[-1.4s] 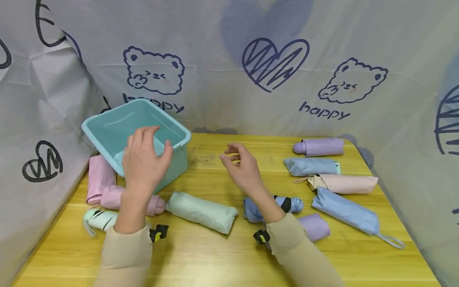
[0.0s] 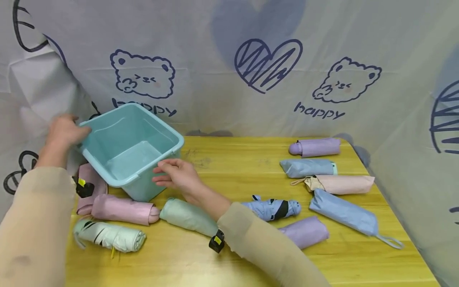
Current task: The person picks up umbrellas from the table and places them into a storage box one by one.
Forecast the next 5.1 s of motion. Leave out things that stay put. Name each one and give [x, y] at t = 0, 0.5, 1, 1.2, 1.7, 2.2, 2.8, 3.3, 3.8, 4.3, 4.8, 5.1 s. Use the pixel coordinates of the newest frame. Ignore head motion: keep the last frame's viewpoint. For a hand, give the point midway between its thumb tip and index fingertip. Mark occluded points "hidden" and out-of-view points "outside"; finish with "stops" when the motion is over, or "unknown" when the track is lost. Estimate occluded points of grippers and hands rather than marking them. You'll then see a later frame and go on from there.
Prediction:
teal plastic storage box: [134, 151] [136, 151] [140, 150] [147, 151] [174, 149] [207, 149] [231, 150] stops
left hand: [86, 122] [87, 127] [89, 128] [97, 129] [124, 132] [161, 137] [183, 147] stops
right hand: [161, 163] [159, 161] [171, 157] [182, 155] [216, 151] [251, 143] [273, 139] [274, 140] [274, 140] [275, 140] [280, 137] [295, 134]

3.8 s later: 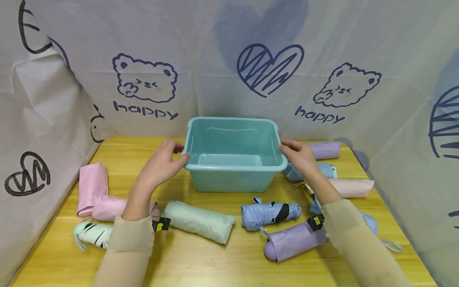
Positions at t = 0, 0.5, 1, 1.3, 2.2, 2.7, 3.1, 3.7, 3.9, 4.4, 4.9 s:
blue sleeved umbrella with mint handle: [310, 171] [310, 171] [310, 171] [310, 171] [310, 171] [308, 172] [308, 171] [309, 168] [308, 163] [308, 153] [306, 143]
right hand: [275, 143] [276, 144] [282, 140] [296, 138] [297, 162] [299, 167] [299, 169] [300, 166] [301, 161] [305, 154] [303, 146]

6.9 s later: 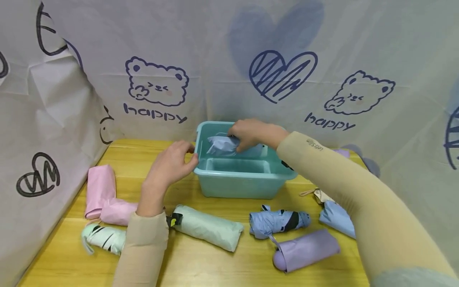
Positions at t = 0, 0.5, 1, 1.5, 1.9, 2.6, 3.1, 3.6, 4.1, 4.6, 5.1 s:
blue sleeved umbrella with mint handle: [235, 146] [229, 155] [230, 161] stops
purple sleeved umbrella: [337, 154] [337, 154] [337, 154] [337, 154] [337, 154] [337, 154] [337, 154] [337, 154] [337, 154] [337, 154] [326, 159]
right hand: [232, 146] [224, 153] [226, 158] [228, 155] [225, 151] [235, 128] [264, 121] [288, 130] [306, 144] [316, 149] [314, 157]

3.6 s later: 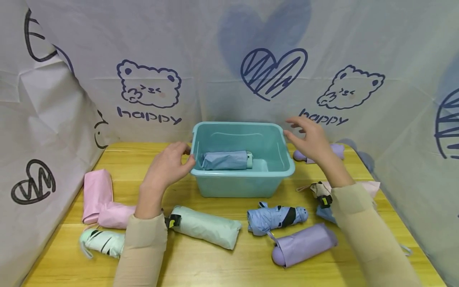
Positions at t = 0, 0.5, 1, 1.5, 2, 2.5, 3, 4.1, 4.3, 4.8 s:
purple sleeved umbrella: [320, 153] [320, 153] [320, 153] [316, 154] [316, 154] [321, 153] [329, 149] [341, 143] [339, 141] [315, 140]
right hand: [281, 127] [300, 140] [311, 145] [309, 152] [310, 153] [313, 152] [316, 149] [310, 142] [306, 140] [287, 137]

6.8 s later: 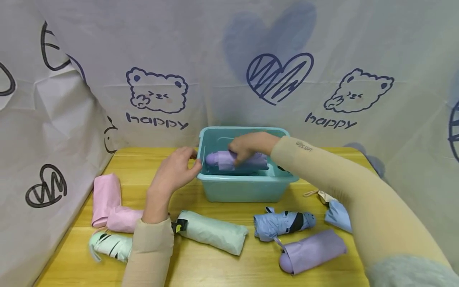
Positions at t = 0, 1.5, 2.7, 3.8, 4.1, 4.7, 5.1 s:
purple sleeved umbrella: [237, 160] [237, 170] stops
right hand: [231, 159] [232, 173] [231, 149] [265, 151] [272, 157] [273, 185] [267, 207]

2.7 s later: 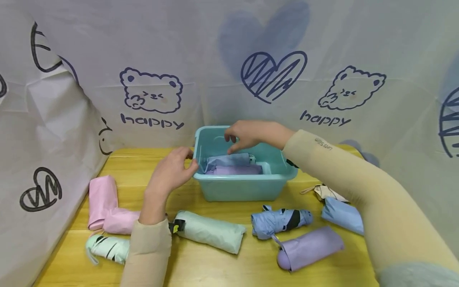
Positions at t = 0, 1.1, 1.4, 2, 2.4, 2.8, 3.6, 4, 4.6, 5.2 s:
blue and black folded umbrella: [281, 222] [281, 222] [281, 222] [281, 222] [281, 222] [281, 222] [281, 221] [281, 221] [278, 219] [273, 207]
right hand: [227, 148] [261, 149] [268, 156] [268, 183] [263, 205] [264, 215] [273, 216] [273, 214] [271, 211] [268, 201]

